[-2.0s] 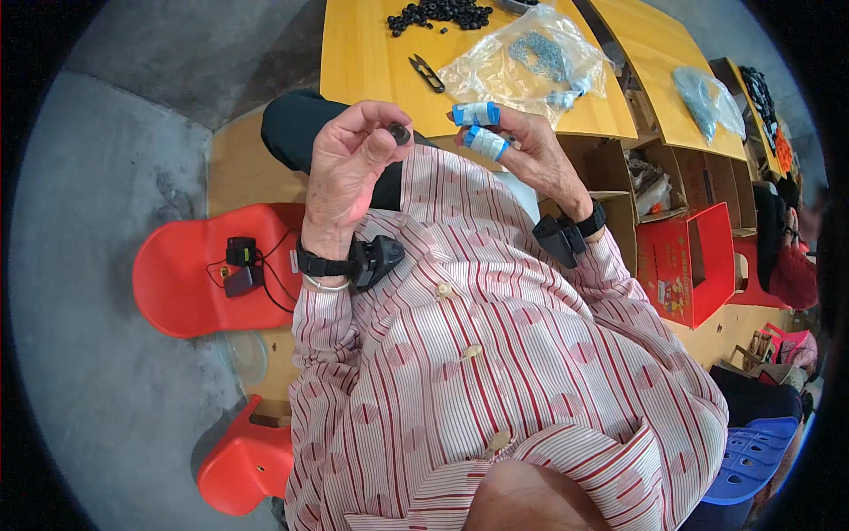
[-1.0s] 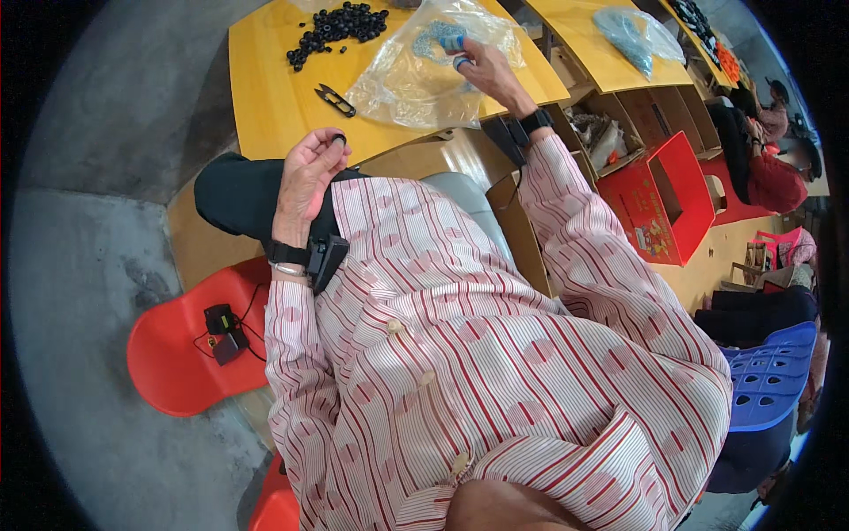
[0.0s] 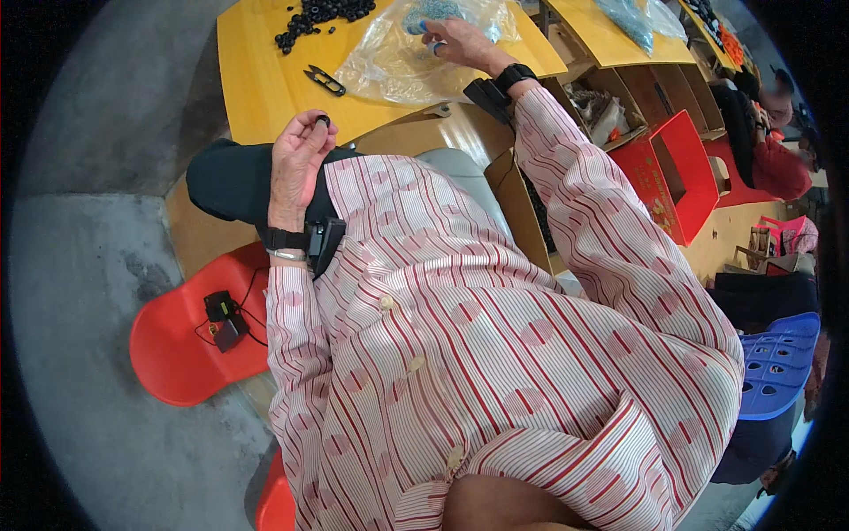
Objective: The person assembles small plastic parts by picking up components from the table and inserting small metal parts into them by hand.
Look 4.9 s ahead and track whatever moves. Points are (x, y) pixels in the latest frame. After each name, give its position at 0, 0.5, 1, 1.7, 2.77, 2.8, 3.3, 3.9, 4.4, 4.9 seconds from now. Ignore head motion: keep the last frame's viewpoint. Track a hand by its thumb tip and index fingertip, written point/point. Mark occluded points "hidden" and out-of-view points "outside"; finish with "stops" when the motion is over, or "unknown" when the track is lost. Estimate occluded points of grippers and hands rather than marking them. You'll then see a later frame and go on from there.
black plastic cord-lock shell: (322, 121) (317, 124) (317, 125) (322, 124) (321, 123) (321, 124) (323, 125) (321, 120) (282, 105) (255, 124)
left hand: (320, 125)/(323, 114) (313, 131)/(316, 117) (315, 130)/(318, 117) (318, 129)/(322, 117) (319, 130)/(321, 119) (319, 130)/(321, 118) (320, 131)/(324, 119) (320, 126)/(323, 115) (286, 109)/(283, 94) (264, 127)/(255, 115)
right hand: (435, 43)/(427, 33) (419, 26)/(406, 17) (441, 36)/(442, 28) (435, 31)/(432, 22) (472, 28)/(470, 17) (475, 25)/(474, 15) (456, 31)/(444, 23) (443, 32)/(433, 21) (322, 106)/(299, 81) (320, 116)/(303, 86)

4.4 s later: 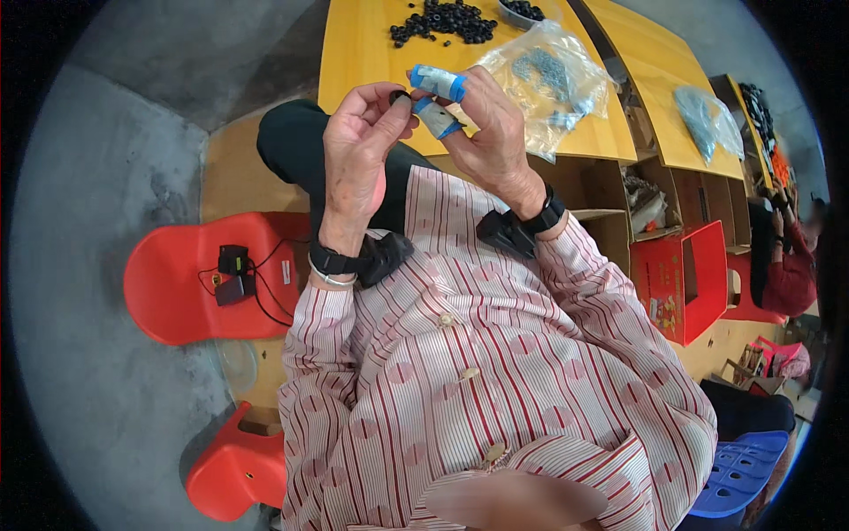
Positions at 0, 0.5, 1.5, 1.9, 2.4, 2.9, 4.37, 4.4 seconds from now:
black plastic cord-lock shell: (399, 98) (369, 104) (393, 106) (404, 118) (403, 120) (403, 117) (398, 99) (392, 97)
small metal spring: hidden (393, 116) (412, 116) (412, 115) (403, 117) hidden hidden hidden
left hand: (403, 103)/(402, 89) (378, 111)/(371, 96) (399, 117)/(393, 98) (409, 131)/(404, 107) (402, 129)/(405, 111) (403, 124)/(405, 113) (405, 104)/(403, 97) (401, 102)/(399, 95)
right hand: (433, 115)/(427, 85) (431, 124)/(428, 91) (430, 129)/(420, 98) (438, 109)/(423, 71) (440, 109)/(426, 80) (490, 47)/(488, 33) (432, 52)/(424, 25) (423, 59)/(414, 27)

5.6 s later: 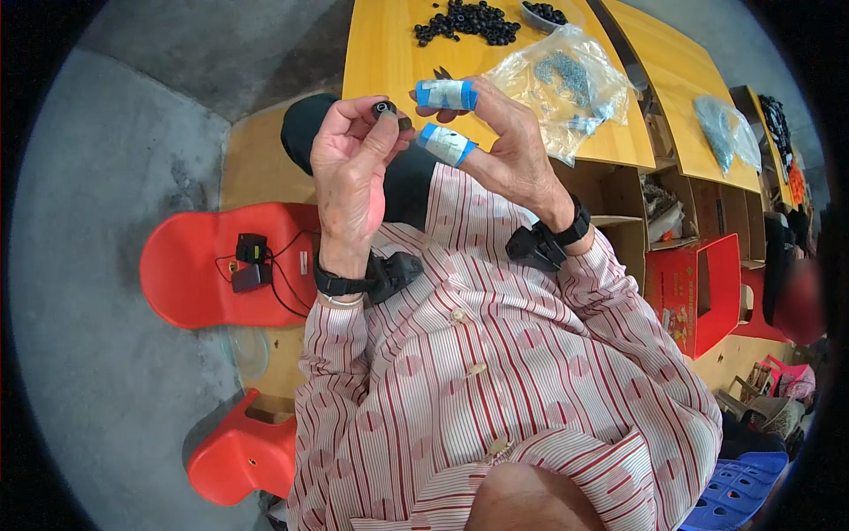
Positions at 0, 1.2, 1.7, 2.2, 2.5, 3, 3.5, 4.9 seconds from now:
black plastic cord-lock shell: (383, 110) (415, 126) (426, 132) (429, 135) (431, 135) (434, 139) stops
small metal spring: (382, 108) (416, 123) (432, 130) hidden hidden hidden hidden hidden
small black plastic plunger: (405, 123) (441, 124) (445, 120) (443, 126) (445, 129) (446, 134) hidden (431, 123)
left hand: (388, 117)/(381, 100) (425, 145)/(411, 118) (435, 149)/(423, 123) (437, 150)/(428, 127) (438, 151)/(429, 129) (441, 152)/(434, 136) (436, 149)/(434, 133) (418, 135)/(435, 127)
right hand: (431, 138)/(425, 102) (460, 127)/(450, 83) (463, 123)/(449, 79) (458, 132)/(445, 93) (459, 133)/(444, 96) (461, 138)/(441, 100) (473, 135)/(448, 110) (466, 143)/(451, 114)

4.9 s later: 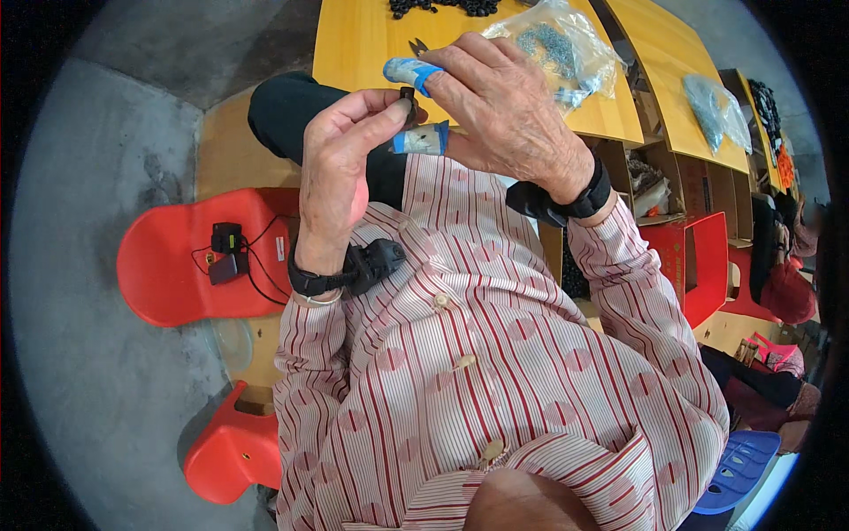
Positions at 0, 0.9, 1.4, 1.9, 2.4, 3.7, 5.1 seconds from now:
black plastic cord-lock shell: (410, 114) (420, 125) (426, 131) (427, 141) (428, 140) hidden hidden
small black plastic plunger: (407, 93) (422, 108) (430, 117) (429, 128) hidden hidden hidden
left hand: (393, 106)/(413, 97) (412, 115)/(422, 109) (446, 184)/(429, 84) (447, 189)/(434, 97) (442, 184)/(436, 109) (422, 78)/(432, 81) (435, 90)/(441, 93)
right hand: (447, 115)/(430, 82) (437, 135)/(429, 101) (432, 154)/(437, 114) (432, 167)/(448, 131) (434, 171)/(450, 136) (620, 159)/(619, 149) (466, 41)/(447, 27)

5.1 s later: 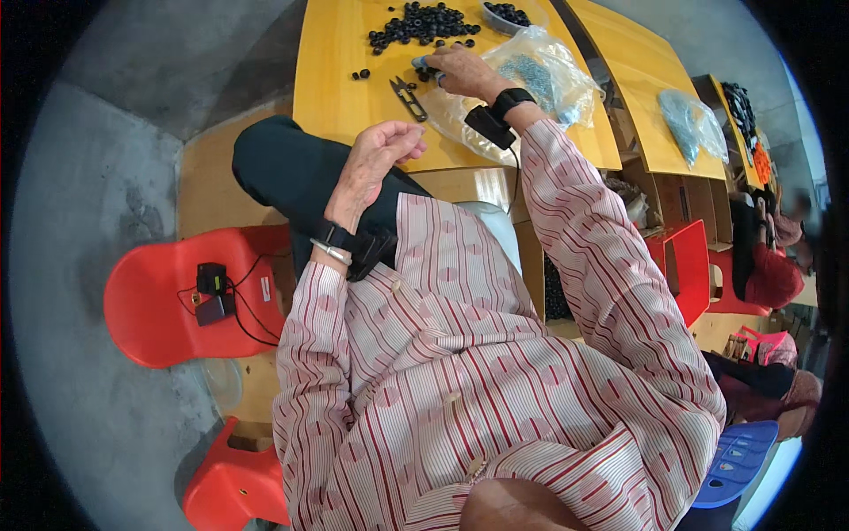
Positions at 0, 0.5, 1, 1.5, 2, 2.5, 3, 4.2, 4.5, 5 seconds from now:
black plastic cord-lock shell: (365, 73) hidden hidden hidden hidden (400, 118) (387, 124) (409, 142) stops
left hand: (416, 131)/(422, 133) (434, 161)/(434, 158) (432, 156)/(434, 153) (429, 153)/(432, 151) (414, 134)/(419, 131) (387, 115)/(394, 108) (379, 124)/(393, 119) (413, 153)/(416, 137) (419, 151)/(419, 136) (412, 154)/(415, 137)
right hand: (444, 74)/(425, 60) (347, 95)/(333, 89) (395, 88)/(380, 79) (410, 87)/(397, 75) (404, 85)/(390, 70) (409, 130)/(395, 97) (458, 148)/(450, 130) (438, 164)/(435, 146) (436, 165)/(433, 148) (515, 99)/(513, 83)

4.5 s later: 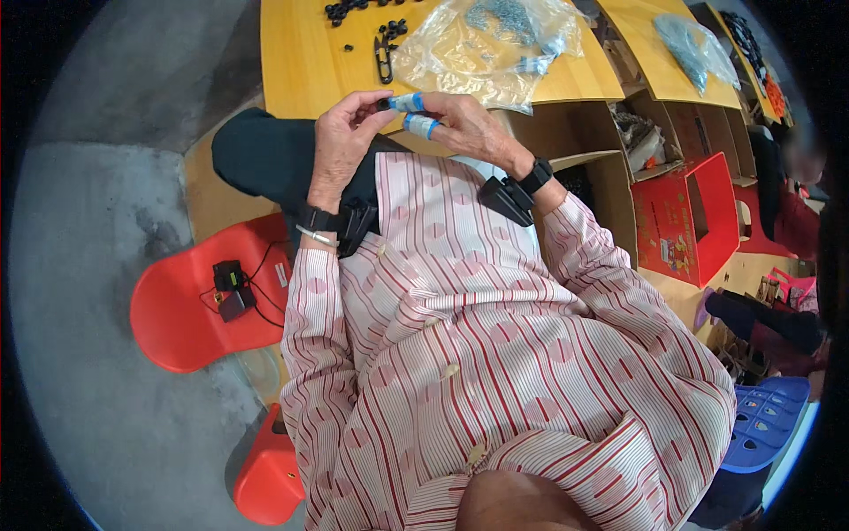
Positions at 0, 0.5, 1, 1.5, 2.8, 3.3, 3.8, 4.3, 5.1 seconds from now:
right hand: (411, 124)/(406, 107) (487, 41)/(483, 25) (491, 34)/(486, 22) (513, 45)/(504, 32) (491, 11)/outside (502, 31)/(497, 21) (483, 35)/(475, 24) (477, 29)/(465, 16) (471, 34)/(460, 24)

